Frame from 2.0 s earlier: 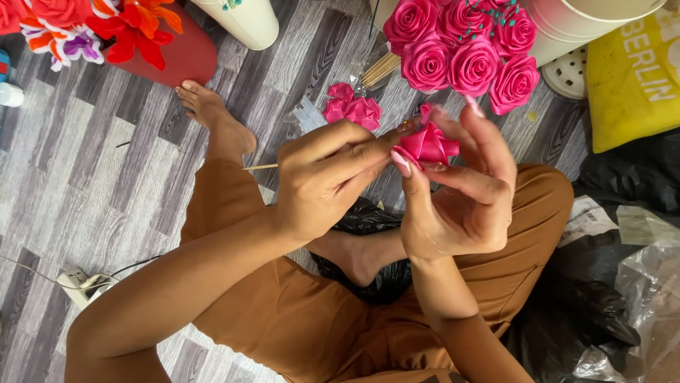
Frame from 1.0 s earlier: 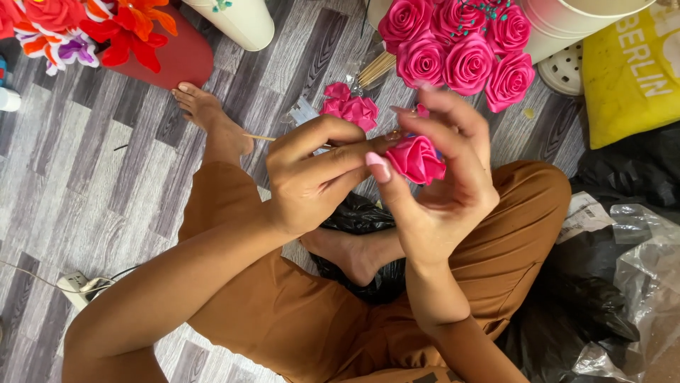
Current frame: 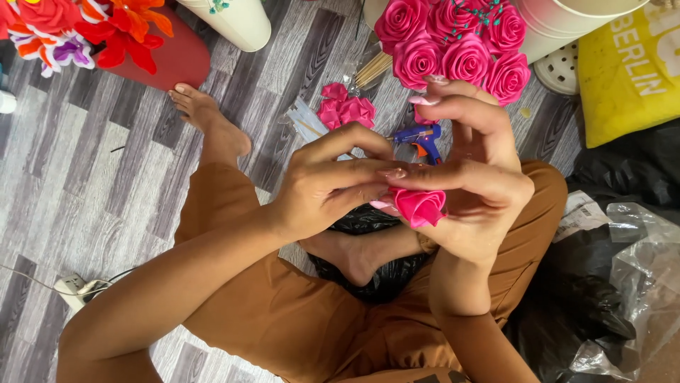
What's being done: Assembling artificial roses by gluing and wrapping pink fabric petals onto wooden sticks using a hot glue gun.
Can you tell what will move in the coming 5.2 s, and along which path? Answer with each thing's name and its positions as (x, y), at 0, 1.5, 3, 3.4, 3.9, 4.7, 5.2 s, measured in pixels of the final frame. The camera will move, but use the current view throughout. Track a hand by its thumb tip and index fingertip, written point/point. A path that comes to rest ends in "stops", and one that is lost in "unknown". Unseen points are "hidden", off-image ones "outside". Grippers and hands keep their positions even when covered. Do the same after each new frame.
pink fabric rose on wooden stick: (418, 206) (388, 127) (316, 79) (295, 60) (266, 49) (205, 45) (254, 47)
pink fabric petal: hidden hidden (358, 99) (341, 83) (312, 69) (268, 43) (308, 50)
left hand: (387, 186)/(401, 168) (374, 145)/(403, 129) (338, 113)/(341, 96) (325, 102)/(318, 85) (303, 84)/(304, 92) (267, 64)/(268, 71) (293, 76)/(295, 98)
right hand: (396, 202)/(399, 179) (369, 154)/(377, 116) (360, 99)/(358, 98) (341, 87)/(338, 79) (351, 73)/(345, 76) (334, 101)/(330, 124) (422, 134)/(445, 142)

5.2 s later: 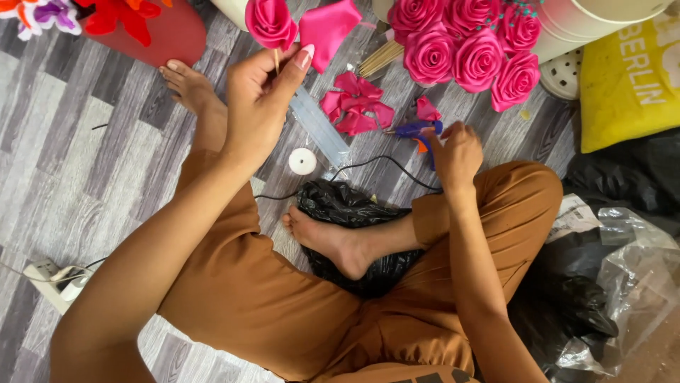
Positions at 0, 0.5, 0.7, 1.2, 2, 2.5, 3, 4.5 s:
pink fabric rose on wooden stick: (270, 22) (307, 44) (313, 47) (332, 61) (340, 65) (339, 67) (336, 66) (333, 70)
pink fabric petal: (327, 31) (359, 66) (359, 68) (374, 84) (375, 90) stops
blue hot glue gun: (422, 134) (433, 142) (457, 140) (448, 106) (439, 103) (441, 104) (453, 100) (466, 100)
left hand: (309, 58)/(309, 83) (339, 85)/(341, 76) (342, 86)/(343, 75) (354, 96)/(351, 105) (358, 99)/(353, 110) (357, 102)/(354, 109) (356, 101)/(339, 121) (354, 100)/(352, 111)
right hand: (424, 129)/(447, 138) (429, 157)/(438, 152) (446, 155)/(452, 158) (435, 119)/(474, 147) (431, 121)/(461, 134) (431, 122)/(463, 128) (438, 120)/(469, 125) (450, 118)/(479, 119)

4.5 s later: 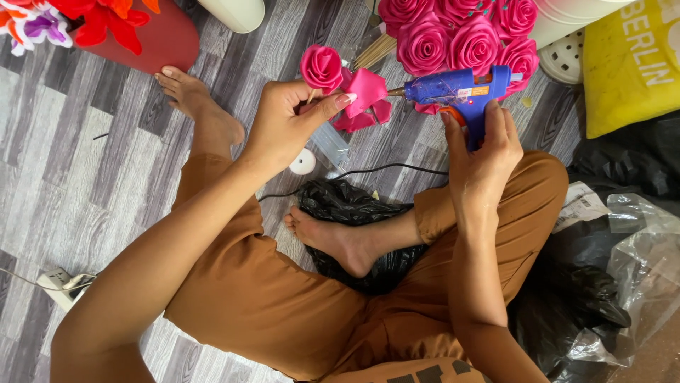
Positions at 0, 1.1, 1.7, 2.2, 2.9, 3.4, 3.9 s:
pink fabric rose on wooden stick: (322, 69) (318, 67) (367, 77) (394, 76) (436, 157) (434, 178) (432, 182)
pink fabric petal: (365, 90) (384, 103) (430, 139) (434, 157) (415, 213) (403, 222) (398, 216)
blue hot glue gun: (459, 93) hidden hidden (430, 132) stops
left hand: (345, 99)/(344, 110) (358, 108)/(363, 111) (383, 139)/(395, 151) (367, 120)/(391, 118) (405, 211)/(410, 160) (391, 206)/(395, 181) (386, 180)/(383, 186)
right hand: (445, 112)/(476, 111) (405, 124)/(407, 121) (415, 138)/(406, 125) (456, 150)/(468, 138) (454, 213)/(465, 205) (448, 226)/(460, 226) (442, 220)/(453, 224)

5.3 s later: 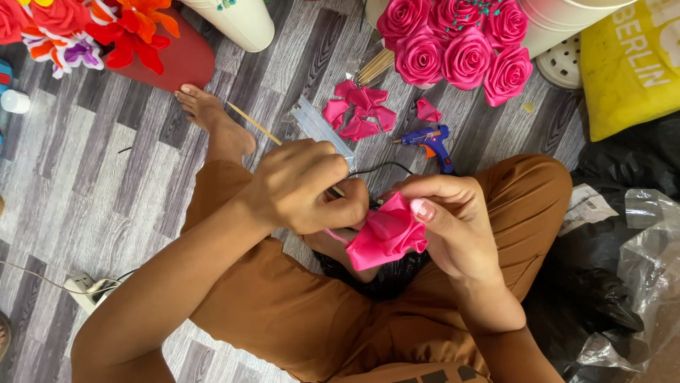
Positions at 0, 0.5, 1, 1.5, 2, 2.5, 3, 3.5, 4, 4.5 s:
pink fabric rose on wooden stick: (399, 223) (397, 226) (400, 219) (401, 206) (402, 206) (404, 198) (402, 200) (405, 194) (401, 192) (406, 157)
pink fabric petal: (376, 244) (376, 242) (376, 231) (369, 216) (373, 217) (379, 209) (382, 209) hidden hidden hidden
left hand: (350, 176)/(346, 196) (350, 181)/(345, 198) (358, 171)/(349, 190) (376, 182)/(361, 185) (373, 187)/(367, 188) (374, 190)/(366, 181) (377, 201)/(355, 182) (358, 159)/(348, 171) (376, 166)/(356, 162) (376, 155)/(368, 136)
right hand: (416, 207)/(396, 201) (408, 204)/(402, 204) (405, 200)/(398, 203) (427, 212)/(402, 183) (375, 234)/(389, 182) (371, 208)/(389, 173) (351, 215)/(392, 167) (375, 185)/(392, 168) (373, 186)/(384, 171) (378, 181)/(452, 163)

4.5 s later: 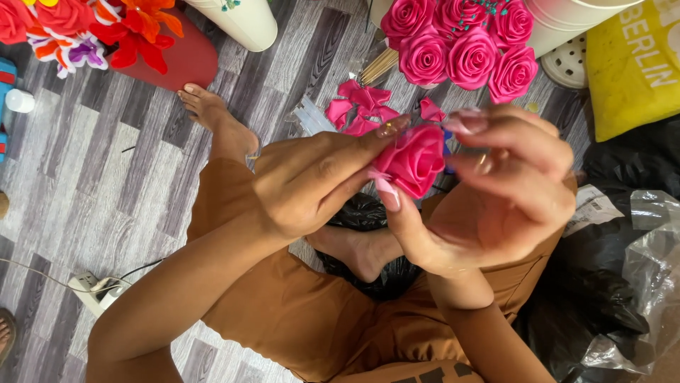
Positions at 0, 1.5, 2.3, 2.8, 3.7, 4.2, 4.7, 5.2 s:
pink fabric rose on wooden stick: (412, 159) (401, 113) (404, 120) (406, 124) (317, 80) (305, 84) (356, 97) (367, 101)
pink fabric petal: (350, 90) (350, 90) (350, 90) (350, 90) (358, 93) (360, 93) (394, 78) (397, 102)
left hand: (382, 156)/(374, 138) (372, 132)/(374, 103) (378, 145)/(382, 119) (380, 145)/(387, 111) (378, 146)/(359, 130) (348, 121)/(350, 112) (377, 125)/(363, 104) (380, 131)/(382, 125)
right hand: (385, 183)/(460, 166) (397, 142)/(416, 130) (399, 147)/(418, 132) (475, 142)/(453, 118) (391, 113)/(388, 101) (354, 122)/(350, 118) (389, 98)/(394, 86) (391, 108)/(391, 86)

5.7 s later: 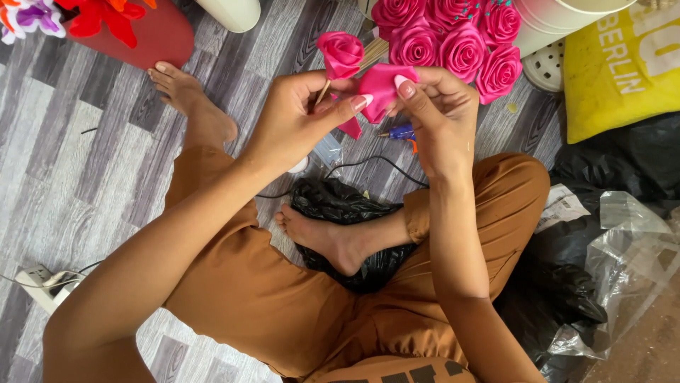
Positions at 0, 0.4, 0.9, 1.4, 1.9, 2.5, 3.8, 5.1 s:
pink fabric rose on wooden stick: (340, 54) (314, 38) (306, 41) (332, 65) (338, 72) stops
blue hot glue gun: (403, 133) (403, 133) (412, 133) (415, 134) (393, 127) (396, 125) (450, 103) (447, 98)
pink fabric petal: (384, 88) (364, 59) (349, 61) (360, 88) (361, 97) (359, 97) (362, 100) (370, 103)
left hand: (363, 105)/(368, 97) (344, 85)/(346, 76) (332, 83)/(333, 78) (341, 102)/(344, 96) (347, 109)/(350, 101) (347, 108)/(348, 105) (343, 112)/(347, 104) (348, 113)/(353, 107)
right hand: (400, 88)/(401, 74) (425, 91)/(430, 99) (414, 142)/(436, 148) (430, 129)/(452, 145) (416, 118)/(443, 115) (419, 120)/(448, 108) (438, 111)/(469, 101) (432, 115)/(462, 102)

